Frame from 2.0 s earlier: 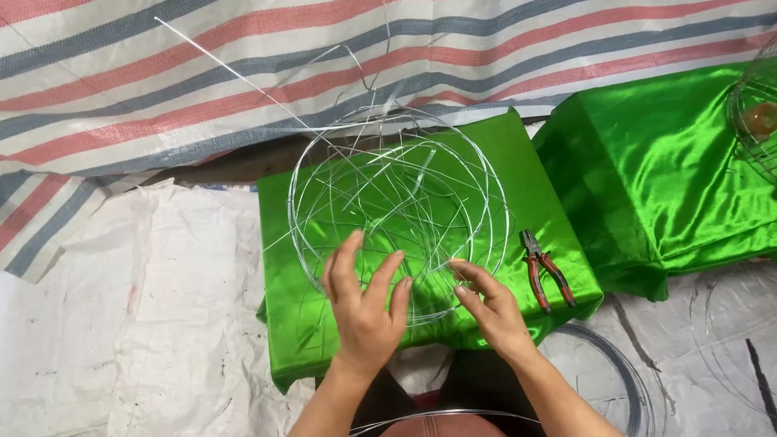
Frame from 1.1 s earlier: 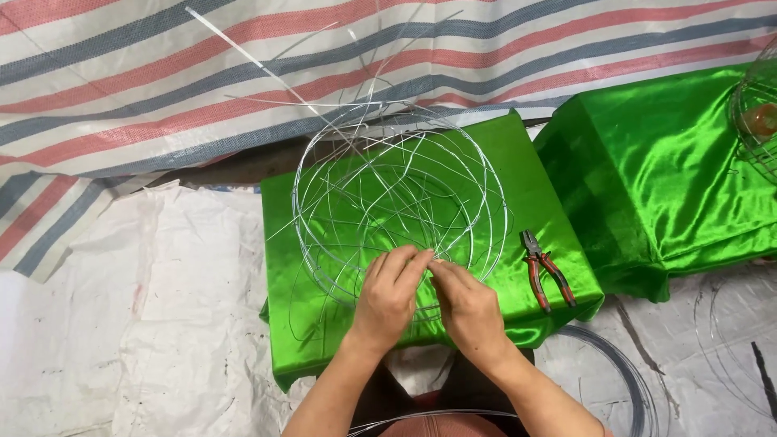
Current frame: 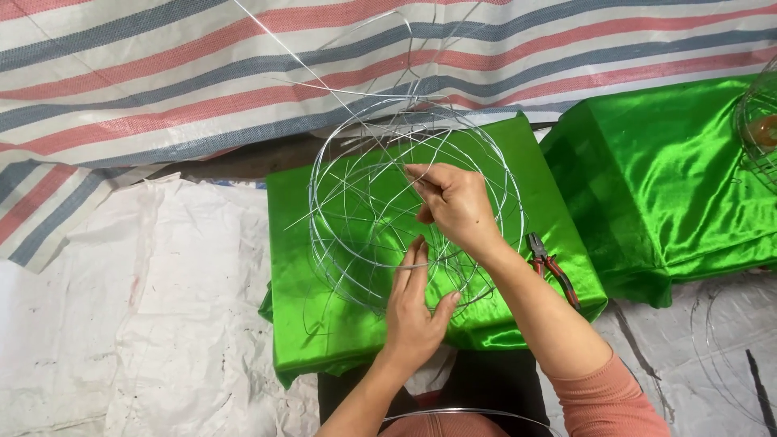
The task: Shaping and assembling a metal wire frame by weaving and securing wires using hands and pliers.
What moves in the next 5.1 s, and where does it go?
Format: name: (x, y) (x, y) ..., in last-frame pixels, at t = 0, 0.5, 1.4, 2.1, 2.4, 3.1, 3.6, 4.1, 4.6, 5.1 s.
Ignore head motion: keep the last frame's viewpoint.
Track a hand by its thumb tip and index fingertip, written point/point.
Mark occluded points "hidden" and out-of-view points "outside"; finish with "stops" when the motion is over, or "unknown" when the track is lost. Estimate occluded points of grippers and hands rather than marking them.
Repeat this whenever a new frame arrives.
left hand: (457, 294)/(425, 243) (441, 287)/(420, 243) (452, 275)/(458, 277) (455, 271)/(457, 289) (477, 300)/(471, 306) (432, 261)/(436, 245) (424, 245)/(430, 229) (427, 276)/(355, 226) (423, 282)/(362, 222) (405, 271)/(369, 220)
right hand: (414, 186)/(403, 173) (433, 214)/(423, 216) (466, 244)/(441, 236) (449, 236)/(447, 234) (454, 223)/(450, 222) (450, 275)/(448, 264) (442, 370)/(440, 375) (470, 312)/(474, 293) (440, 333)/(438, 315) (432, 332)/(440, 309)

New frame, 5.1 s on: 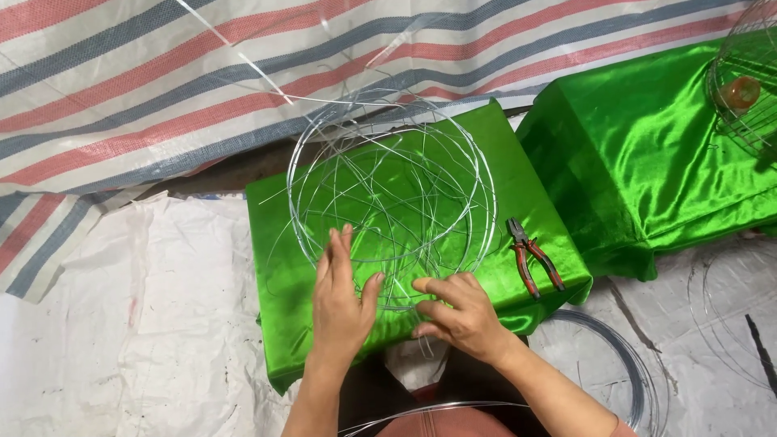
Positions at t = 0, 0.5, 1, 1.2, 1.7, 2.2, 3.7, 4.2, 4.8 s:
left hand: (380, 276)/(336, 229) (366, 312)/(349, 289) (397, 305)/(407, 281) (397, 308)/(400, 299) (405, 315)/(397, 308) (406, 302)/(400, 304) (395, 248)/(387, 257) (400, 255)/(404, 252) (387, 244)/(398, 243)
right hand: (412, 333)/(420, 309) (424, 319)/(417, 305) (434, 304)/(422, 298) (437, 302)/(425, 293) (392, 323)/(387, 309) (396, 264)/(398, 263) (417, 291)/(430, 275) (421, 280)/(437, 272) (414, 278)/(402, 240)

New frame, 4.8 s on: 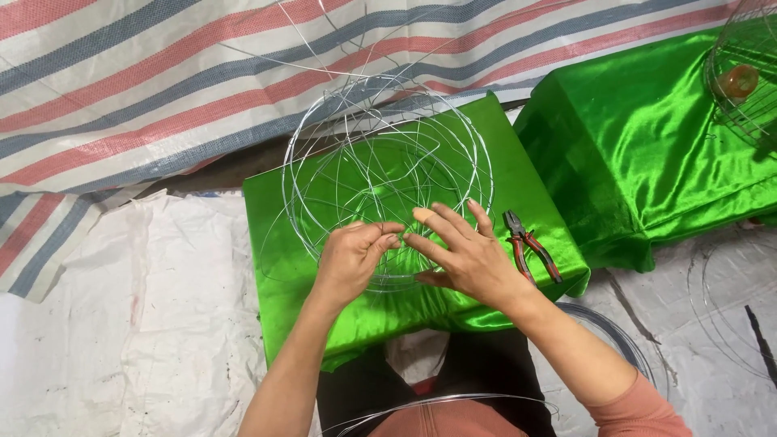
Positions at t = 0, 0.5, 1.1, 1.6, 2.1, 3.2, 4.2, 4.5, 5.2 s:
left hand: (390, 237)/(401, 236) (396, 230)/(401, 222) (403, 228)/(403, 219) (399, 260)/(388, 240) (391, 250)/(386, 257) (391, 249)/(385, 249) (399, 247)/(392, 251) (399, 246)/(395, 249) (401, 249)/(407, 240)
right hand: (417, 271)/(405, 233) (407, 270)/(410, 239) (388, 247)/(405, 247) (383, 244)/(399, 244) (396, 242)/(383, 233) (437, 285)/(425, 277) (406, 237)/(412, 241) (398, 261)/(400, 259) (412, 274)/(411, 276)

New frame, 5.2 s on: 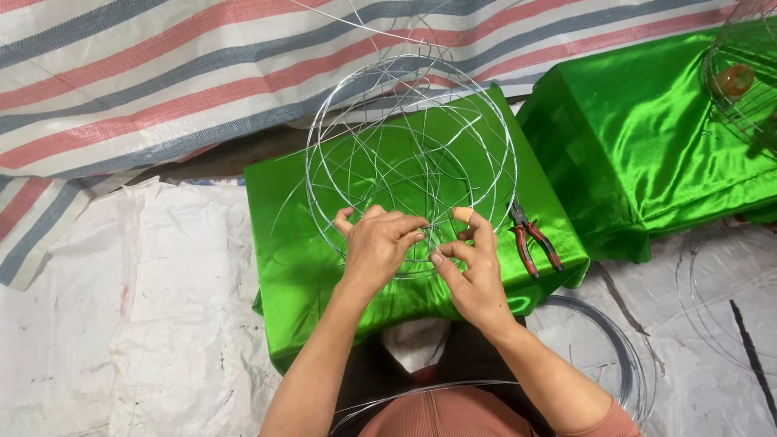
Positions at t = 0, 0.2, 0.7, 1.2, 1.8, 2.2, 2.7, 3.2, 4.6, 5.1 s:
left hand: (420, 232)/(426, 224) (420, 226)/(426, 221) (424, 219)/(426, 217) (416, 220)/(424, 226) (429, 238)/(430, 220) (423, 222)/(413, 222) (419, 225)/(417, 237) (418, 225)/(416, 233) (422, 229)/(409, 219) (415, 237)/(418, 216)
right hand: (433, 256)/(432, 258) (421, 261)/(413, 257) (426, 270)/(421, 256) (441, 224)/(430, 210) (400, 258)/(378, 210) (433, 246)/(431, 212) (410, 186)/(389, 188) (398, 240)/(399, 223) (519, 261)/(533, 251) (545, 250)/(540, 251)

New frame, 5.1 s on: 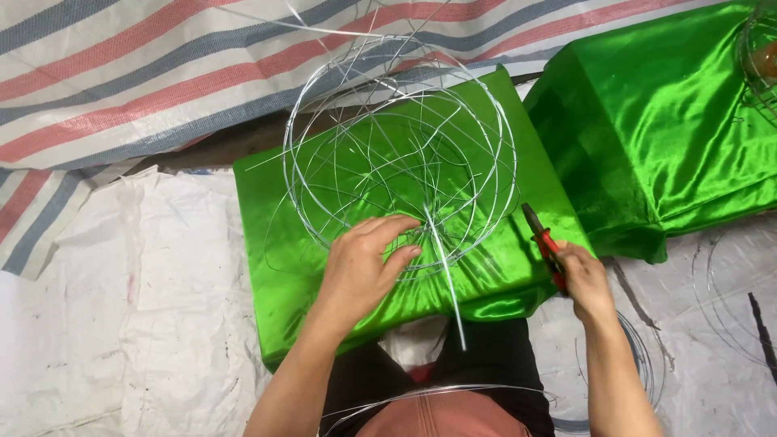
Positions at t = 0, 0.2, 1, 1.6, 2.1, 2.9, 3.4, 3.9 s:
red and black pliers: (545, 245) (539, 295) (421, 302) (422, 310) (419, 312) (482, 293) (510, 282) (544, 224)
left hand: (413, 248)/(417, 225) (424, 241)/(425, 229) (426, 237)/(420, 223) (424, 229)/(422, 231) (422, 222)/(419, 237) (417, 219)/(418, 219) (414, 223)/(413, 196) (322, 289)/(322, 271)
right hand: (558, 252)/(552, 253) (539, 316)/(524, 298) (441, 356)/(408, 312) (434, 349)/(415, 316) (417, 353)/(420, 335) (495, 324)/(480, 292) (509, 316)/(495, 285) (533, 250)/(548, 234)

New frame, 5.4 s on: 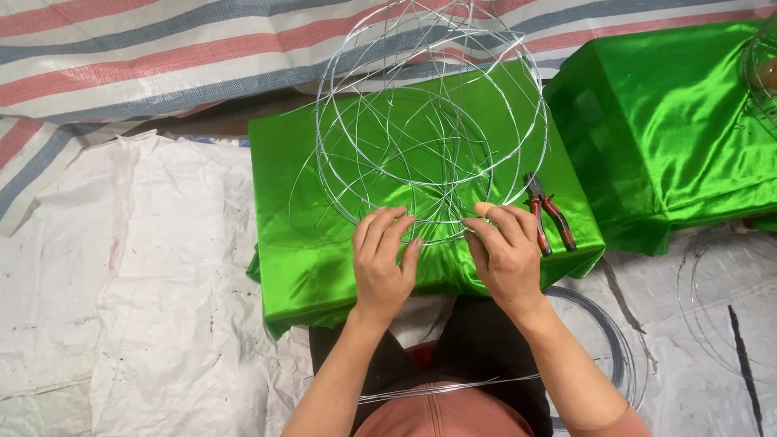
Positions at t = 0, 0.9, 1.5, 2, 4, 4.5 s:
left hand: (422, 237)/(415, 217) (394, 257)/(396, 236) (321, 335)/(323, 335) (279, 299)/(282, 300) unknown
right hand: (467, 227)/(465, 218) (472, 246)/(469, 235) (451, 334)/(443, 311) (457, 318)/(447, 296) (344, 404)/(333, 406) (384, 310)/(369, 312)

